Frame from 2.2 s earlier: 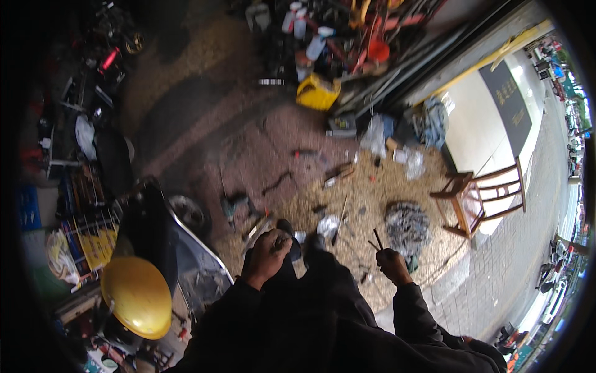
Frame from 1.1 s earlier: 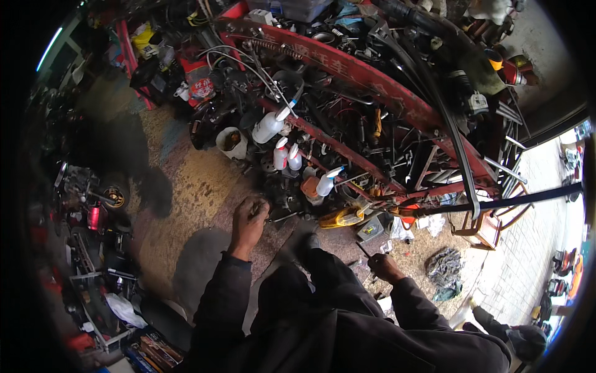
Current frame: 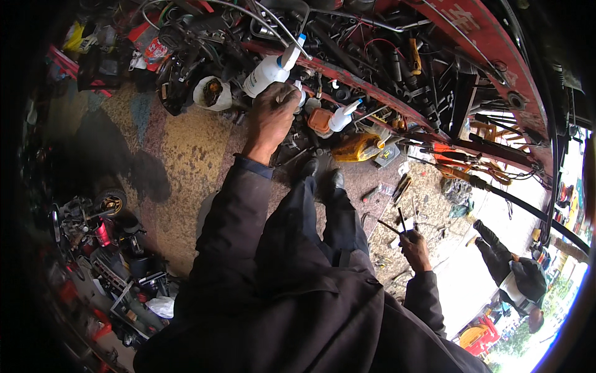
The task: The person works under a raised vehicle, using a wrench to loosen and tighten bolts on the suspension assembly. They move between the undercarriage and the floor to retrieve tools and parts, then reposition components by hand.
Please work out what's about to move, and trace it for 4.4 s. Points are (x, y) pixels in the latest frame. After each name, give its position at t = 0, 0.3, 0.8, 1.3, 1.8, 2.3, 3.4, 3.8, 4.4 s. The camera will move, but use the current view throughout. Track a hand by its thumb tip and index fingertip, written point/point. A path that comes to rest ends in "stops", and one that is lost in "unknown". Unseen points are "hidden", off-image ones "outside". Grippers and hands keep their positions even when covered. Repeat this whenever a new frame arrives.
long metal T-handle wrench: (391, 228) (393, 233) (386, 241) (385, 252) (379, 258) (376, 265) (429, 297) (433, 314) (438, 317)
slim metal socket extension: hidden hidden hidden hidden hidden hidden (442, 255) (463, 275) (467, 297)
short metal socket: (284, 94) (273, 83) hidden hidden hidden hidden hidden hidden hidden
left hand: (296, 92)/(296, 96) (286, 77)/(286, 81) (275, 40)/(267, 33) (264, 33)/(262, 23) (250, 26)/(246, 27) (245, 12)/(238, 10) (455, 242)/(450, 245) (472, 270)/(470, 270) (473, 289)/(471, 290)
right hand: (402, 236)/(401, 240) (398, 239)/(398, 243) (392, 246)/(391, 249) (385, 260)/(384, 261) (376, 270)/(374, 268) (372, 273)/(371, 273) (435, 323)/(431, 317) (424, 340)/(422, 336) (421, 330)/(421, 325)

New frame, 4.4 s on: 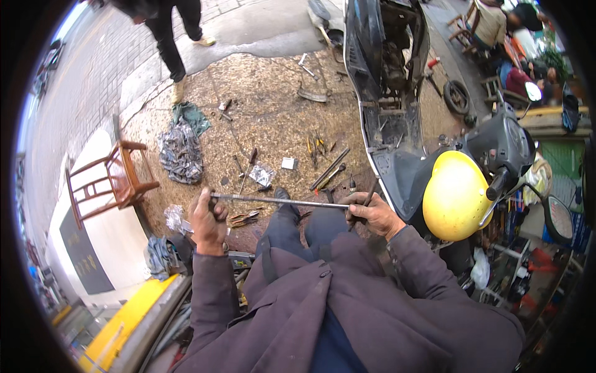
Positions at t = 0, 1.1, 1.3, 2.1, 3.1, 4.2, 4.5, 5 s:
long metal T-handle wrench: (303, 203) (396, 115) (401, 117) (409, 112) (410, 108) (416, 102) (415, 102) (411, 105)
slim metal socket extension: (223, 196) (392, 80) (402, 87) (404, 92) (405, 89) (411, 87) (410, 87) (405, 87)
left hand: (205, 189)/(211, 190) (395, 93)/(395, 95) (403, 102)/(402, 102) (408, 104)/(408, 105) (406, 97)/(407, 100) (411, 93)/(414, 95) stops
right hand: (349, 207)/(342, 204) (401, 148)/(399, 147) (404, 142)/(403, 140) (416, 126)/(414, 126) (415, 118)/(415, 117) (421, 111)/(421, 109) (418, 110)/(419, 109) (413, 115)/(413, 116)

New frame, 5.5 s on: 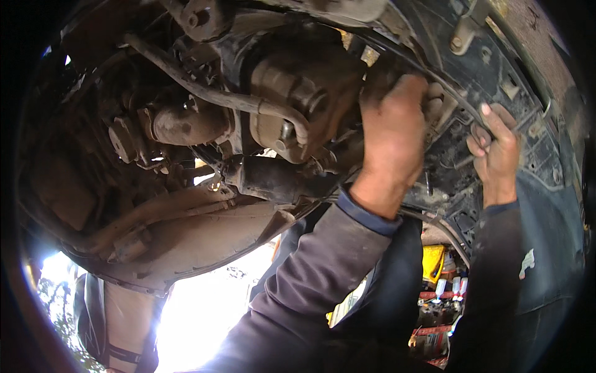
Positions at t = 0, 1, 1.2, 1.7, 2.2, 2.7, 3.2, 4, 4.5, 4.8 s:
long metal T-handle wrench: (433, 76) (461, 104) (462, 112) (464, 105) (457, 103) (457, 96) (454, 98) (468, 91) (458, 87) (455, 88)
left hand: (412, 76)/(425, 75) (501, 117)/(507, 139) (489, 109)/(496, 129) (460, 78)/(472, 101) (467, 87)/(473, 102) (476, 95)/(485, 117) (454, 76)/(468, 97) (469, 81)/(473, 97) (465, 77)/(478, 95) (499, 146)/(493, 125)
right hand: (484, 106)/(491, 124) (527, 170)/(495, 174) (510, 233)/(488, 224) (508, 188)/(500, 187) (503, 193)/(477, 211) (502, 188)/(494, 172) (500, 202)/(493, 171) (511, 138)/(516, 128) (518, 162)/(503, 122) (489, 139)/(497, 129)

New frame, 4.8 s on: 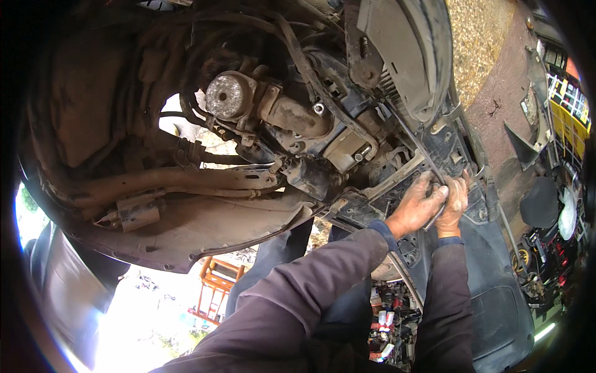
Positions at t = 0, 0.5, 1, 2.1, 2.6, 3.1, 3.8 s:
long metal T-handle wrench: (423, 151) (430, 157) (437, 163) (404, 257) (326, 316) (278, 290) (198, 224)
slim metal socket extension: (389, 110) (386, 109) (392, 111) (416, 180) (352, 221) (280, 210) (213, 166)
left hand: (444, 187)/(441, 176) (440, 164)/(437, 164) (424, 141)/(421, 140) (417, 222)/(402, 227) (337, 292)/(334, 278) (250, 267)/(252, 256) (153, 210)/(155, 203)
right hand: (437, 183)/(444, 178) (440, 182)/(443, 180) (446, 186)/(450, 182) (403, 276)/(397, 276) (362, 294)/(354, 297) (309, 302)/(306, 305) (229, 240)/(227, 242)

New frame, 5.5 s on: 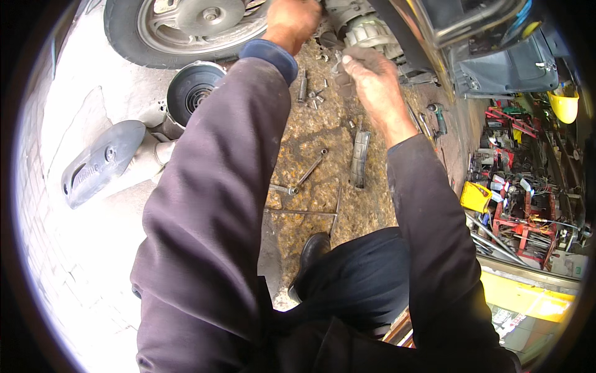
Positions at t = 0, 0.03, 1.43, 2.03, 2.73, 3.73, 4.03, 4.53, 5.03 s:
left hand: (313, 9)/(316, 5) (314, 10)/(317, 7) (322, 9)/(321, 8) (326, 6)/(318, 10) (334, 3)/(325, 8) (324, 3)/outside outside outside (339, 3)/outside
right hand: (344, 64)/(343, 58) (344, 55)/(343, 50) (354, 10)/(368, 10) (355, 4)/(365, 8) (359, 5)/(359, 11) (362, 8)/(371, 19) (370, 5)/(366, 10) (345, 21)/(345, 20) (359, 7)/(373, 7)

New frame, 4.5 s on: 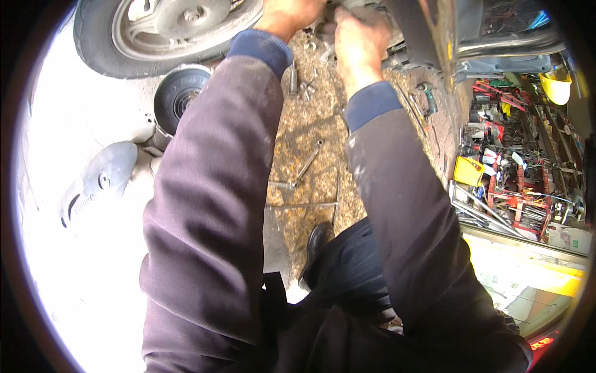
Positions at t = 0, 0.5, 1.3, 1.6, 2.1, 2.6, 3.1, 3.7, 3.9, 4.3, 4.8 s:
left hand: outside outside outside outside outside outside (333, 4)/outside (329, 7)/outside (322, 3)/outside outside outside
right hand: (339, 12)/(338, 10) outside outside outside outside outside outside (342, 2)/(344, 4) (329, 130)/(331, 125) (349, 32)/(354, 25) (335, 187)/(333, 180)

